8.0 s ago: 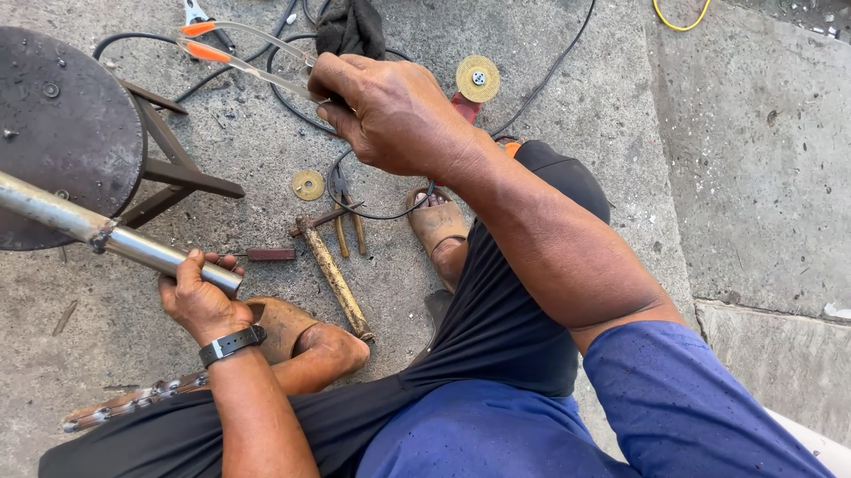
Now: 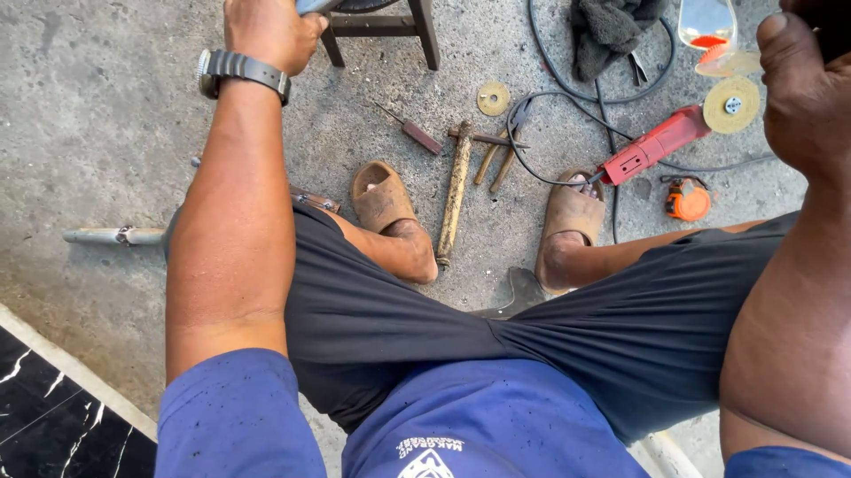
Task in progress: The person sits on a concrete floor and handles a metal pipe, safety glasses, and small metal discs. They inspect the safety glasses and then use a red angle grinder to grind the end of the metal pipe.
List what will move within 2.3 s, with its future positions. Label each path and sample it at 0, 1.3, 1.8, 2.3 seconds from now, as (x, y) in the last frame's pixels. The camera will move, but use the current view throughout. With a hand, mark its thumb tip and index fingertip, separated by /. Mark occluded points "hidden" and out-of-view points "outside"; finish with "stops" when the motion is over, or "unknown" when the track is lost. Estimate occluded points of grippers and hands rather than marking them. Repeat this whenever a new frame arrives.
welded silver metal pipe: (314, 5) (410, 23) (436, 6) outside
clear safety glasses with orange tips: (715, 33) hidden (722, 27) (756, 65)
left hand: (322, 16)/outside outside unknown

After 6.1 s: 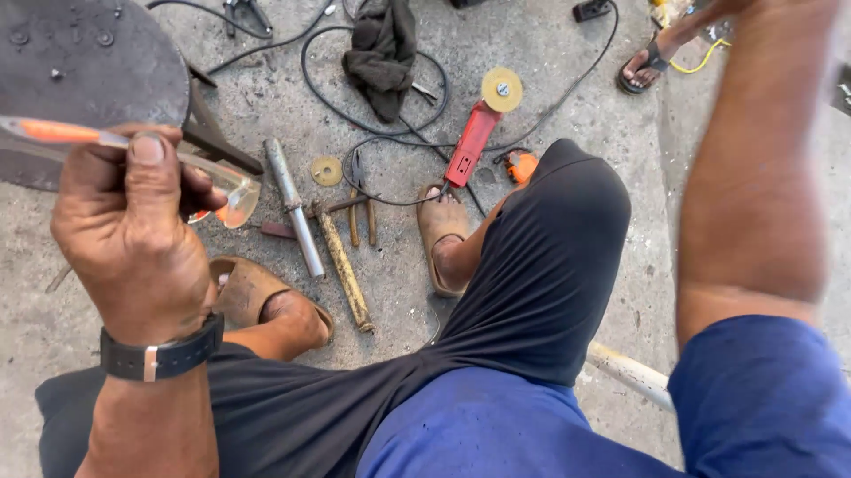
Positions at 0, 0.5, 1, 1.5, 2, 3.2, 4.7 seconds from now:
clear safety glasses with orange tips: (206, 179) (209, 177) (172, 85) (146, 20) (336, 169) hidden (756, 288)

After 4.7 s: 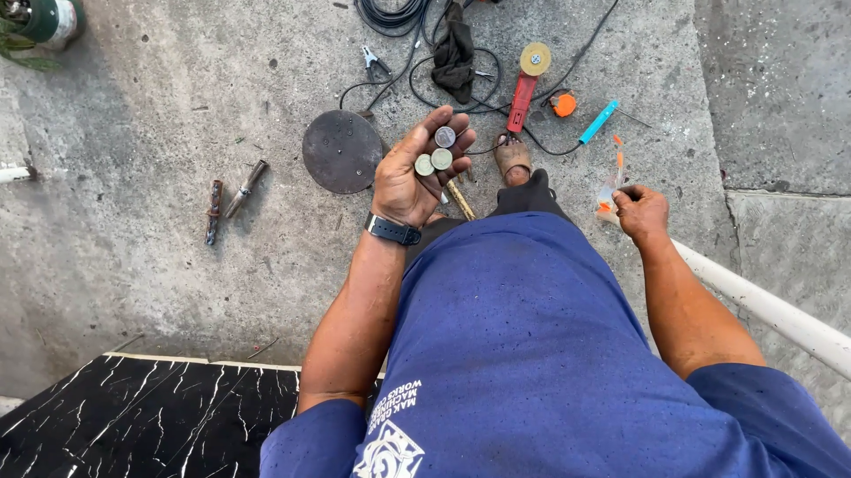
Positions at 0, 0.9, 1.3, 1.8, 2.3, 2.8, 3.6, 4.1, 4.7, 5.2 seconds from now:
clear safety glasses with orange tips: (610, 193) (616, 197) (615, 193) (601, 158) (603, 188) (604, 187) (602, 181) (605, 180) (599, 181) (605, 175)
left hand: (423, 134)/(446, 110) (413, 132)/(458, 139) (406, 294)/(406, 297) (404, 315)/(408, 310) (402, 313)/(403, 295) (412, 317)/(411, 316) (402, 319)/(407, 308) (404, 298)/(405, 286) (401, 302)/(397, 283) (388, 310)/(395, 288)
right hand: (612, 193)/(615, 192) (620, 198)/(622, 196) (619, 198)/(621, 197) (605, 161)/(607, 160) (608, 187)/(609, 187) (611, 186)/(611, 186) (607, 177)/(607, 179) (613, 176)/(612, 176) (605, 178)/(606, 176) (609, 171)/(609, 172)

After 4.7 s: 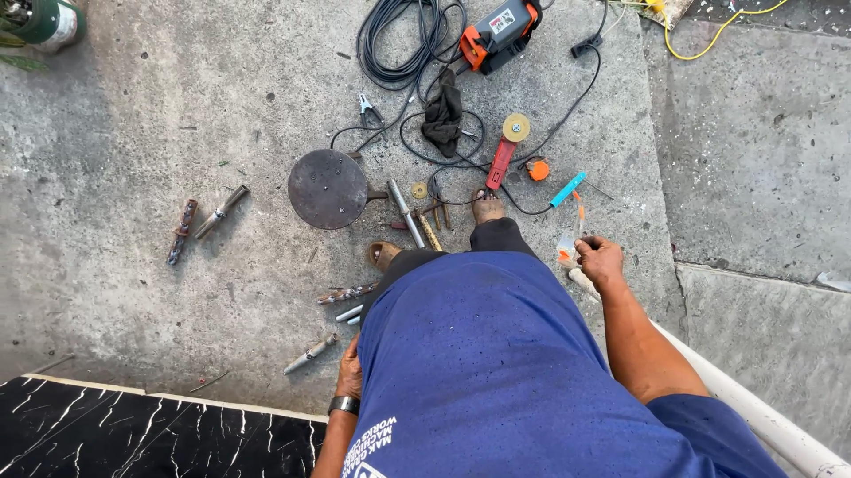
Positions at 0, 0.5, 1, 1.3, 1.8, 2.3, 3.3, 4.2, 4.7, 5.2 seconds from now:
clear safety glasses with orange tips: (569, 243) (574, 238) (569, 237) (511, 199) (435, 215) (412, 213) (366, 214) (372, 218) (376, 217) (379, 219)
left hand: (370, 343)/(368, 323) (358, 350)/(367, 328) (351, 318)/(350, 316) (381, 261)/(386, 249) (435, 221)/(446, 223) (412, 202)/(430, 196) (362, 208)/(381, 203) (360, 210)/(379, 206) (366, 209)/(383, 205) (371, 210)/(389, 206)
right hand: (575, 241)/(575, 239) (579, 235)/(578, 236) (571, 236)/(572, 235) (521, 218)/(522, 213) (449, 237)/(449, 230) (430, 236)/(429, 226) (561, 286)/(560, 294) (560, 297)/(559, 292) (561, 305)/(558, 299) (578, 295)/(564, 281)

